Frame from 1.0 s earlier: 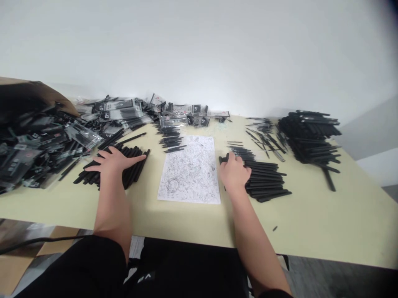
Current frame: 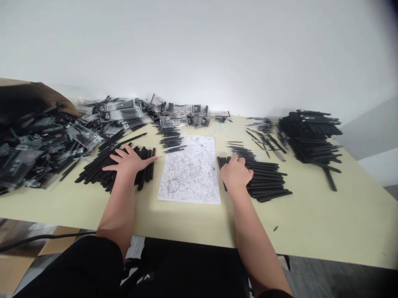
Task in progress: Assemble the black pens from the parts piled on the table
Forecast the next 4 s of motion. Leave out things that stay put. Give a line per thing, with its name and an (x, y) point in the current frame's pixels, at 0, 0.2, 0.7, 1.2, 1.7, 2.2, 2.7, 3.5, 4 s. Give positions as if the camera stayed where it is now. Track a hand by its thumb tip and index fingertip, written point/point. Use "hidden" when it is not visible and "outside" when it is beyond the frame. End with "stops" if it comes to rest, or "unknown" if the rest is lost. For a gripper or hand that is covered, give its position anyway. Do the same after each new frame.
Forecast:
black pen barrel: hidden hidden hidden hidden (163, 168) (197, 163) (198, 161) (197, 157) (197, 157)
small bunch of black pens: (226, 171) (226, 171) (228, 176) (229, 177) (232, 174) (235, 172) (235, 172) (231, 178) (234, 180)
left hand: (158, 156)/(123, 146) (158, 156)/(125, 144) (159, 158)/(128, 141) (161, 154)/(155, 154) (170, 152)/(168, 155) (193, 166)/(191, 164) (190, 166)/(189, 163) stops
right hand: (230, 165)/(233, 159) (225, 162)/(229, 157) (225, 163)/(224, 160) (220, 163)/(221, 158) (215, 163)/(217, 159) (203, 164)/(203, 166) (208, 157)/(210, 167) (224, 163)/(221, 160) (227, 165)/(222, 162)

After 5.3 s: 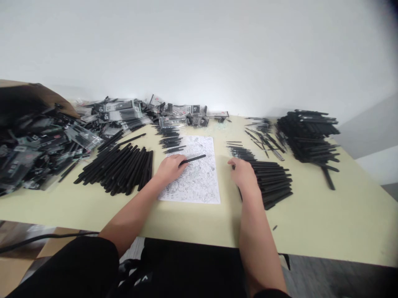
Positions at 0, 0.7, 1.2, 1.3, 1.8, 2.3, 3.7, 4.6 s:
right hand: (237, 171)/(227, 164) (242, 172)/(234, 164) (213, 158)/(210, 162) (208, 159)/(209, 167) (208, 161)/(206, 160) (208, 159)/(209, 164) (208, 161)/(207, 158) (207, 159)/(208, 162)

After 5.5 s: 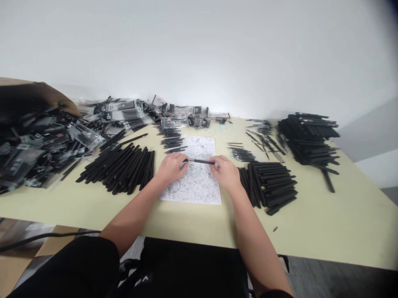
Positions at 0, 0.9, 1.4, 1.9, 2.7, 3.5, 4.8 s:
black pen barrel: (205, 162) (204, 163) (211, 153) (211, 152) (210, 152) (203, 160) (208, 153)
black pen tip section: (182, 165) (178, 159) (184, 165) (187, 170) (187, 169) (172, 155) (175, 156)
thin pen refill: (191, 160) (187, 160) (207, 140) (207, 139) (205, 139) (190, 153) (192, 152)
left hand: (188, 163)/(188, 160) (194, 168)/(180, 162) (189, 167)/(188, 167) (190, 170)/(191, 171) (188, 169)/(192, 170) (179, 150)/(181, 151) (181, 152)/(184, 153)
right hand: (212, 165)/(209, 163) (212, 167)/(209, 165) (213, 162)/(211, 159) (213, 162)/(212, 160) (212, 162)/(211, 160) (211, 165)/(207, 162) (218, 155)/(214, 154)

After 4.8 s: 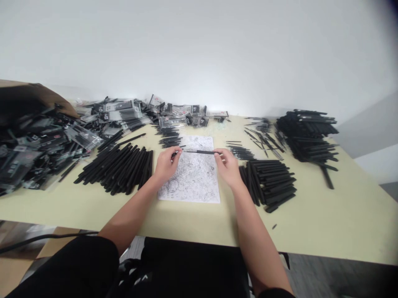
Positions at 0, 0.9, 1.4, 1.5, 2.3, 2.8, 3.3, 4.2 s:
black pen barrel: (206, 152) (206, 155) (206, 155) (206, 155) (220, 149) (203, 150) (226, 143) (226, 144)
black pen tip section: (173, 156) (175, 158) (175, 158) (176, 158) (173, 154) (190, 161) hidden hidden
left hand: (180, 152)/(182, 153) (180, 155)/(183, 155) (180, 155)/(183, 156) (180, 156)/(183, 156) (177, 152)/(179, 153) (194, 159)/(196, 161) (166, 123)/(155, 123) (165, 102)/(161, 102)
right hand: (216, 154)/(212, 152) (215, 153)/(218, 164) (214, 154)/(218, 164) (214, 154)/(219, 164) (232, 147)/(228, 157) (212, 151)/(208, 153) (237, 146)/(229, 151) (237, 147)/(230, 150)

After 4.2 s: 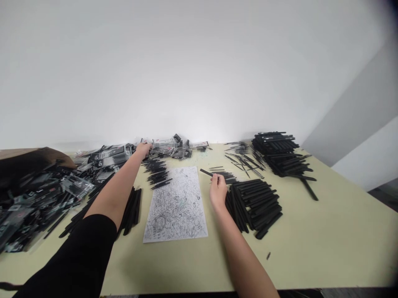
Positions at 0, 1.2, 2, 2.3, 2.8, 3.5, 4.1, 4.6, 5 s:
black pen barrel: (207, 173) (208, 173) (208, 175) (207, 175) (210, 174) (190, 179) stops
black pen tip section: hidden hidden hidden hidden (161, 183) (164, 195) (158, 193) (159, 193) (161, 195)
left hand: (154, 144)/(151, 144) (159, 154)/(153, 156) (157, 165)/(158, 165) (158, 166)/(159, 167) (169, 181)/(172, 181) (161, 198)/(166, 193) (151, 194)/(155, 192) (152, 193)/(156, 191) (156, 194)/(161, 192)
right hand: (216, 175)/(212, 178) (216, 174)/(213, 178) (215, 177)/(213, 178) (215, 176)/(213, 178) (217, 174)/(215, 177) (198, 177)/(198, 182) (199, 175)/(199, 181) stops

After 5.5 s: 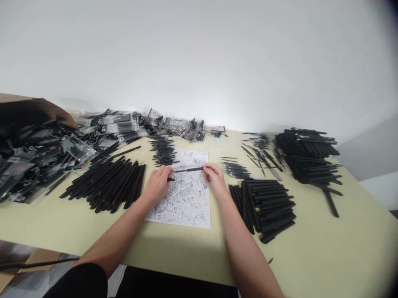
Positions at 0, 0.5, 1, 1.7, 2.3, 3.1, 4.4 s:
black pen tip section: (170, 180) (169, 176) (171, 176) (172, 175) (174, 173) (173, 173) (178, 175)
left hand: (169, 173)/(173, 174) (172, 174)/(169, 166) (172, 176)/(170, 165) (173, 177)/(173, 175) (174, 176)/(175, 174) (174, 175)/(175, 173) (176, 177)/(178, 174)

